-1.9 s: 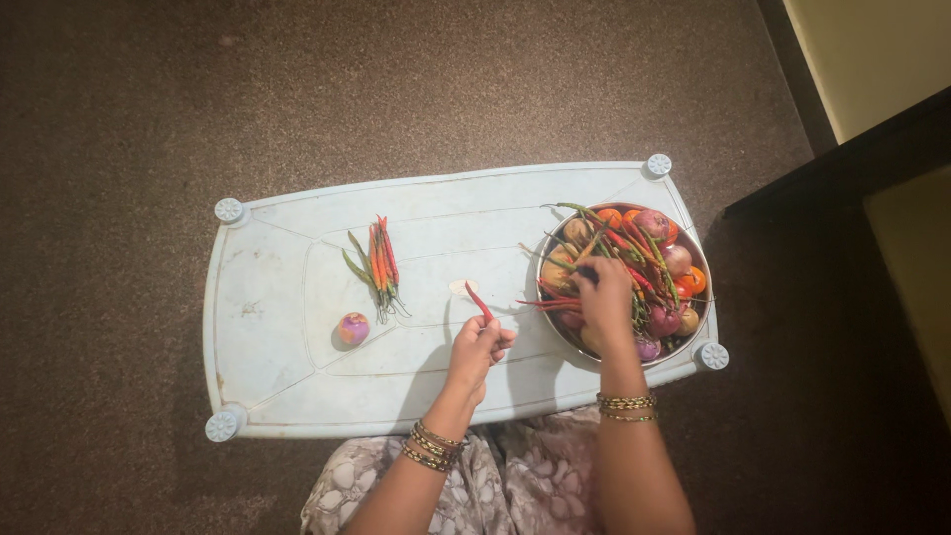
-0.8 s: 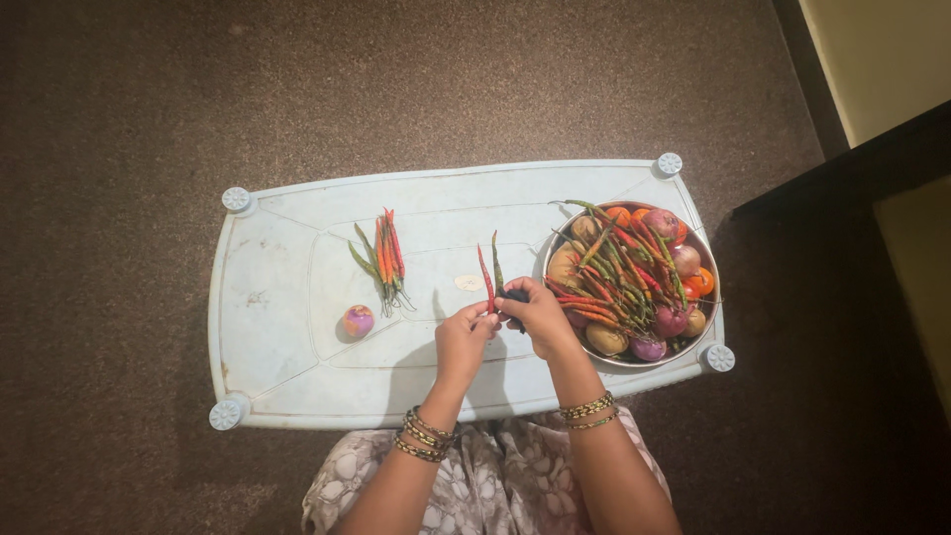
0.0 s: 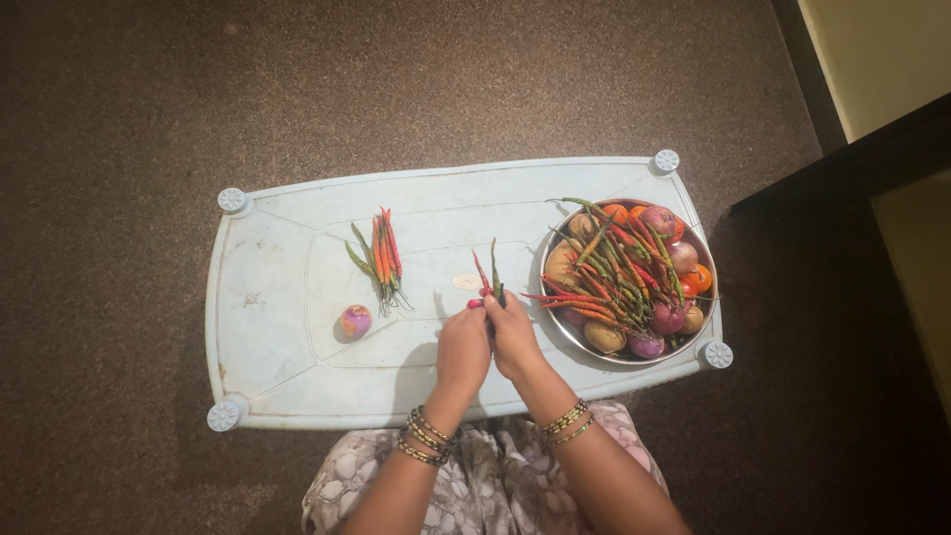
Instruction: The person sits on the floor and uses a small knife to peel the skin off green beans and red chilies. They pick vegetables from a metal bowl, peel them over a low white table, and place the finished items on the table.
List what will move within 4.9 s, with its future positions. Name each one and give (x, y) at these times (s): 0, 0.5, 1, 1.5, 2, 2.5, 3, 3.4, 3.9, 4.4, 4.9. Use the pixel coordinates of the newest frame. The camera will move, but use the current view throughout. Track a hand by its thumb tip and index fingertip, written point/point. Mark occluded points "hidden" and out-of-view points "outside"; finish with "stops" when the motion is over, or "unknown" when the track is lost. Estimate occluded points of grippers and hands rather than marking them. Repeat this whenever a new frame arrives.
red chili: (483, 276) (514, 315) (491, 277) (515, 283) (473, 276) (479, 276) (517, 312) (505, 288) (512, 277) (523, 310) (473, 279)
green chili: (495, 272) (523, 306) (497, 272) (507, 295) (478, 269) (488, 267) (524, 305) (512, 289) (508, 271) (532, 306) (478, 265)
small dark cloth: (498, 297) (525, 298) (487, 304) (512, 302) (502, 291) (494, 292) (527, 287) (531, 280) (511, 307) (550, 286) (484, 304)
left hand: (485, 319)/(484, 322) (505, 334)/(501, 336) (483, 312)/(494, 317) (489, 314)/(497, 323) (472, 305)/(483, 311) (481, 315)/(481, 319) (514, 335)/(506, 333) (504, 321)/(508, 325) (492, 312)/(503, 321) (510, 329)/(516, 338) (471, 310)/(471, 313)
right hand: (487, 298)/(482, 295) (525, 270)/(518, 268) (485, 287)/(468, 294) (517, 268)/(505, 273) (532, 271)/(497, 273) (484, 293)/(478, 291) (523, 271)/(519, 260) (554, 254)/(533, 253) (505, 278)/(493, 275) (561, 252)/(548, 253) (479, 295)/(469, 292)

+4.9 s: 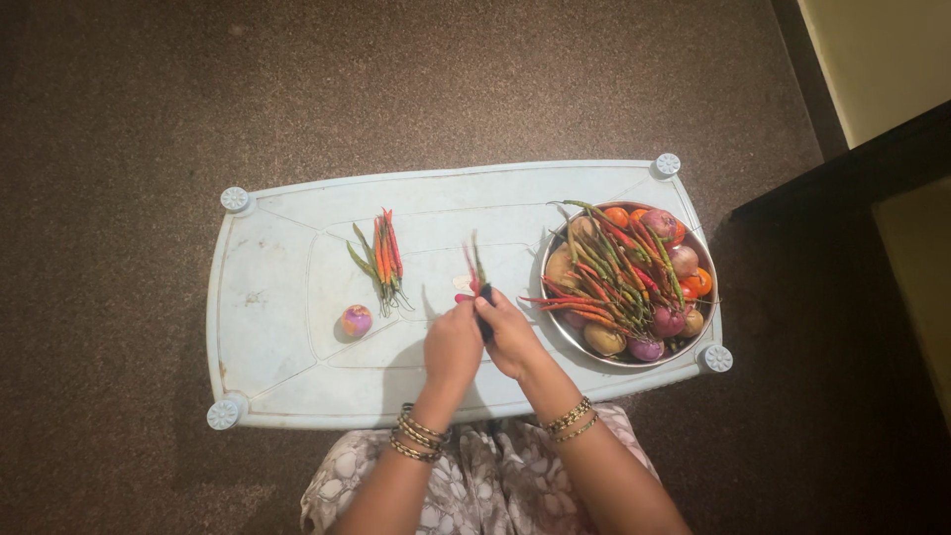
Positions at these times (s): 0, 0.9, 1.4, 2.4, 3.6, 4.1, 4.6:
red chili: (474, 281) (516, 310) (501, 274) (481, 271) (512, 295) (505, 278) (515, 293)
green chili: (480, 267) (496, 274) (504, 277) (485, 265) (515, 294) (499, 267) (517, 291)
small dark cloth: (484, 306) (552, 279) (495, 308) (488, 309) (528, 288) (502, 312) (521, 300)
left hand: (472, 311)/(472, 315) (507, 336)/(499, 334) (485, 312)/(493, 322) (474, 311)/(478, 312) (501, 321)/(511, 332) (485, 310)/(494, 320) (502, 317)/(510, 331)
right hand: (480, 297)/(470, 294) (571, 254)/(554, 251) (492, 288)/(479, 287) (490, 287)/(475, 290) (564, 257)/(514, 264) (497, 285)/(484, 285) (523, 267)/(513, 269)

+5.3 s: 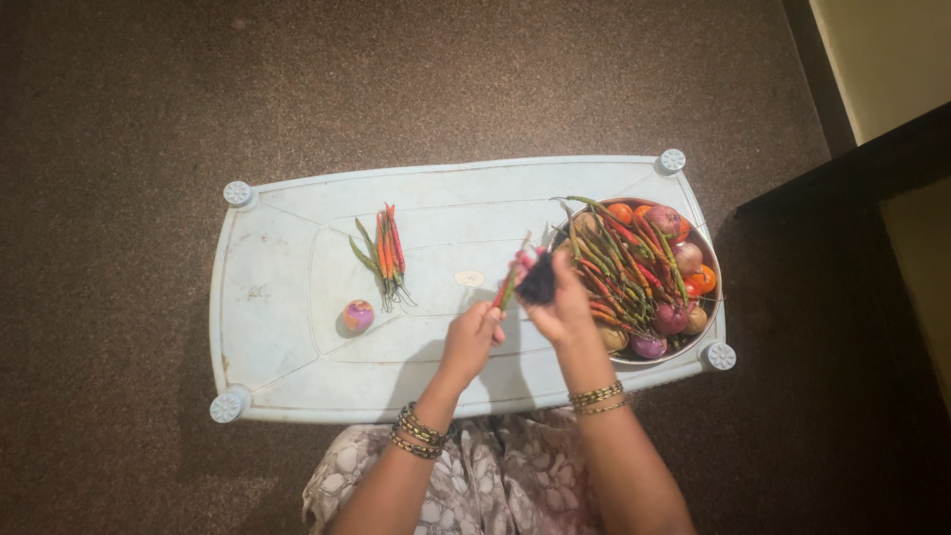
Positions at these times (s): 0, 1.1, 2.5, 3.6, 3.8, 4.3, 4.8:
red chili: (505, 285) (504, 287) (484, 270) (502, 273) (501, 269) (508, 266) (514, 304)
green chili: (510, 284) (512, 276) (490, 262) (506, 268) (507, 268) (514, 264) (525, 301)
small dark cloth: (536, 281) (512, 301) (498, 295) (492, 298) (489, 293) (498, 295) (536, 286)
left hand: (496, 311)/(503, 318) (497, 313)/(490, 313) (485, 312)/(481, 310) (493, 307)/(501, 315) (490, 310)/(501, 316) (496, 311)/(499, 323) (503, 323)/(507, 329)
right hand: (561, 252)/(540, 252) (511, 273)/(501, 271) (486, 289)/(478, 283) (500, 274)/(477, 283) (486, 288)/(476, 292) (499, 278)/(489, 283) (538, 257)/(531, 261)

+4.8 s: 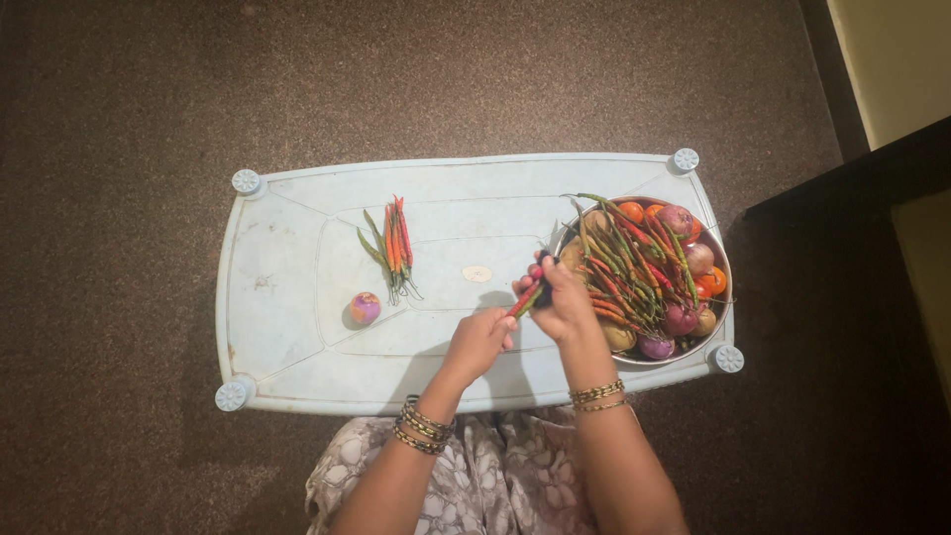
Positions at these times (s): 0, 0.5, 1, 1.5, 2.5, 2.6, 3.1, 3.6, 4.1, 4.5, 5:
red chili: (522, 302) (488, 268) (481, 268) (522, 302) (488, 265) (492, 265) (521, 302) (510, 272) (525, 275) (525, 310) (505, 269)
green chili: (532, 299) (494, 266) (487, 261) (528, 296) (494, 265) (498, 265) (501, 268) (504, 270) (521, 276) (533, 306) (506, 263)
small dark cloth: (544, 284) (492, 293) (495, 288) (528, 284) (503, 286) (505, 284) (536, 276) (494, 281) (524, 283) (549, 277) (497, 293)
left hand: (510, 321)/(513, 326) (482, 307)/(486, 308) (488, 307)/(485, 309) (516, 326)/(508, 328) (487, 311)/(487, 314) (492, 313)/(491, 316) (518, 324)/(509, 329) (492, 302)/(502, 313) (506, 307)/(512, 321) (516, 325)/(516, 337) (495, 305)/(502, 315)
right hand: (546, 255)/(539, 259) (506, 274)/(483, 277) (494, 281)/(478, 278) (529, 268)/(520, 264) (487, 286)/(479, 286) (492, 284)/(484, 283) (528, 265)/(522, 263) (524, 267)/(480, 274) (523, 265)/(510, 262) (551, 256)/(543, 256) (497, 279)/(482, 288)

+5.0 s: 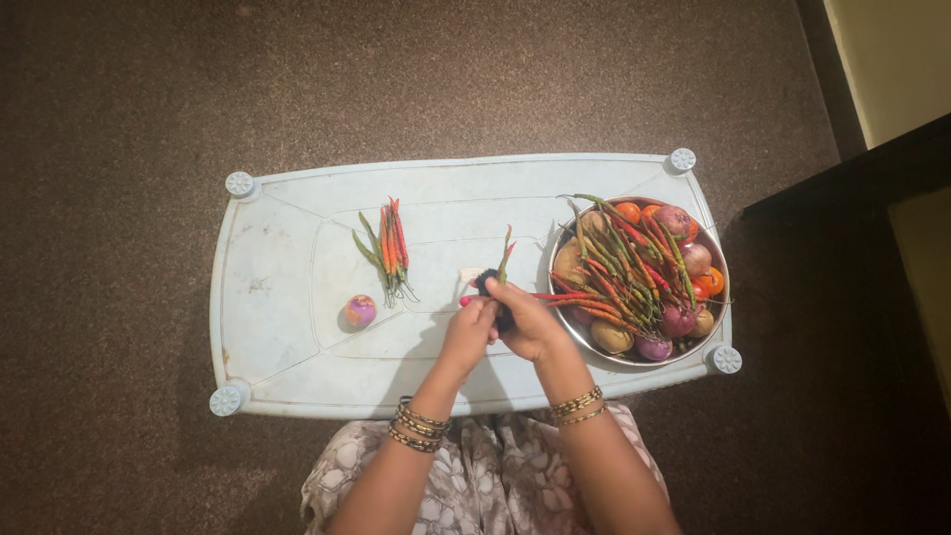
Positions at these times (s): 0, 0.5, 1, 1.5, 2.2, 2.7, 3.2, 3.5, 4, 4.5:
red chili: (502, 269) (515, 275) (519, 303) (478, 266) (508, 287) (518, 299) (484, 265) (503, 276) (516, 305) (505, 283)
green chili: (504, 263) (518, 269) (526, 301) (484, 263) (515, 272) (527, 296) (496, 262) (512, 269) (510, 276) (508, 283)
small dark cloth: (495, 293) (512, 296) (537, 283) (493, 299) (515, 281) (541, 281) (485, 299) (506, 294) (534, 283) (498, 286)
left hand: (493, 305)/(500, 315) (502, 309)/(507, 323) (509, 318)/(511, 331) (481, 305)/(480, 307) (505, 320)/(500, 326) (517, 327)/(507, 325) (482, 311)/(477, 313) (493, 314)/(490, 315) (508, 321)/(499, 324) (500, 309)/(505, 321)
right hand: (495, 279)/(480, 288) (511, 268)/(501, 272) (543, 254)/(531, 258) (499, 277)/(480, 281) (506, 276)/(503, 269) (556, 254)/(536, 257) (483, 288)/(472, 293) (504, 273)/(496, 278) (538, 258)/(531, 263) (521, 265)/(497, 283)

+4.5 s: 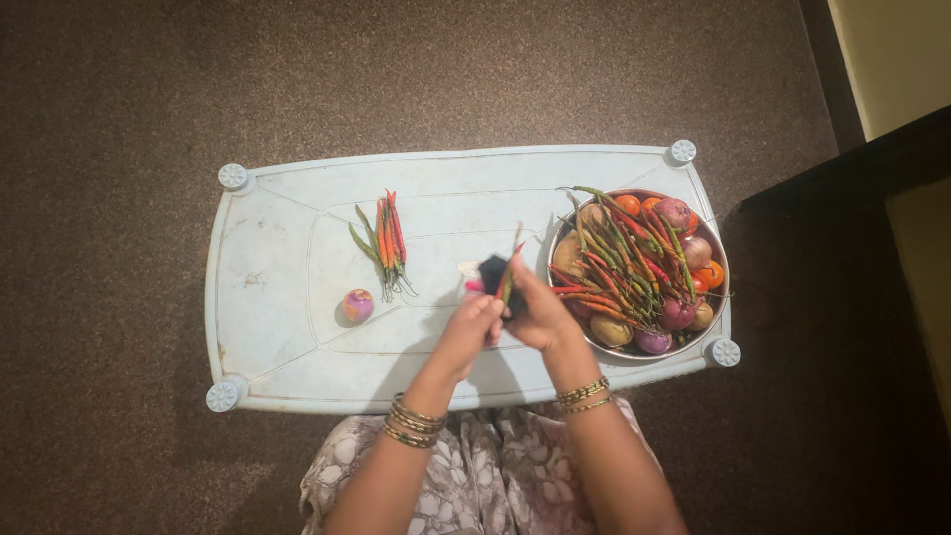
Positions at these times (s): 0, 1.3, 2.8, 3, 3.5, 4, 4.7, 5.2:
red chili: (505, 278) (495, 272) (364, 247) stops
green chili: (508, 278) (500, 268) (370, 235) stops
small dark cloth: (498, 281) (509, 287) (697, 250) (710, 251) (718, 254) (691, 247) (501, 296) (510, 292)
pair of red chilies: (572, 291) (572, 291) (572, 291) (572, 291) (605, 282) (601, 291) (533, 270) (494, 257)
orange-red chili: hidden hidden (586, 294) (586, 294) (586, 294) (593, 285) (564, 260) (564, 260)
left hand: (500, 305)/(506, 316) (489, 298)/(496, 309) (367, 263)/(359, 266) (425, 267)/(414, 253) (567, 292)/(571, 266) (552, 285)/(556, 269) (489, 297)/(488, 279) (483, 280)/(495, 277)
right hand: (521, 259)/(497, 278) (518, 260)/(500, 267) (712, 236)/(710, 225) (728, 239)/(728, 227) (732, 243)/(732, 230) (692, 238)/(697, 222) (501, 308)/(501, 291) (491, 286)/(491, 285)

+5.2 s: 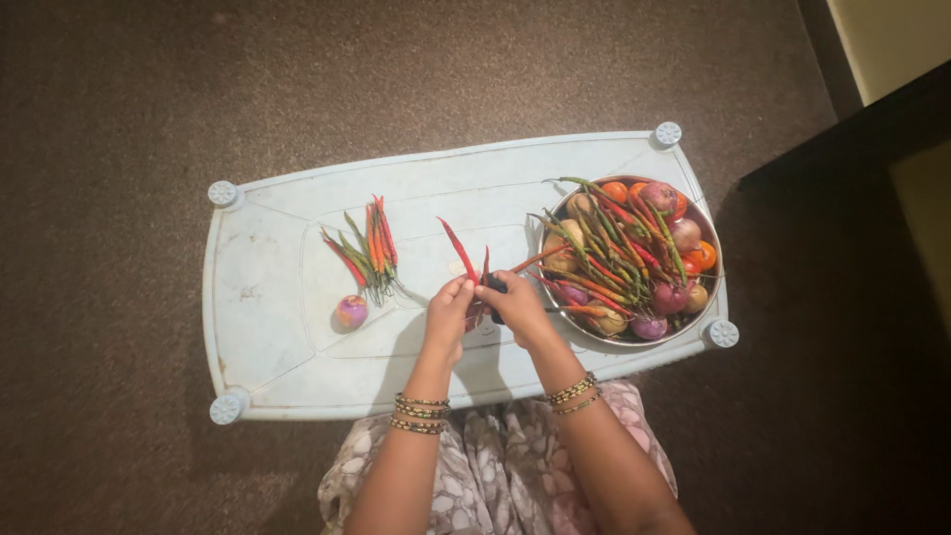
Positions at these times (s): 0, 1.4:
small dark cloth: (496, 294) (509, 280)
left hand: (468, 284)/(481, 280) (487, 303)/(496, 310)
right hand: (477, 290)/(477, 288) (503, 268)/(497, 266)

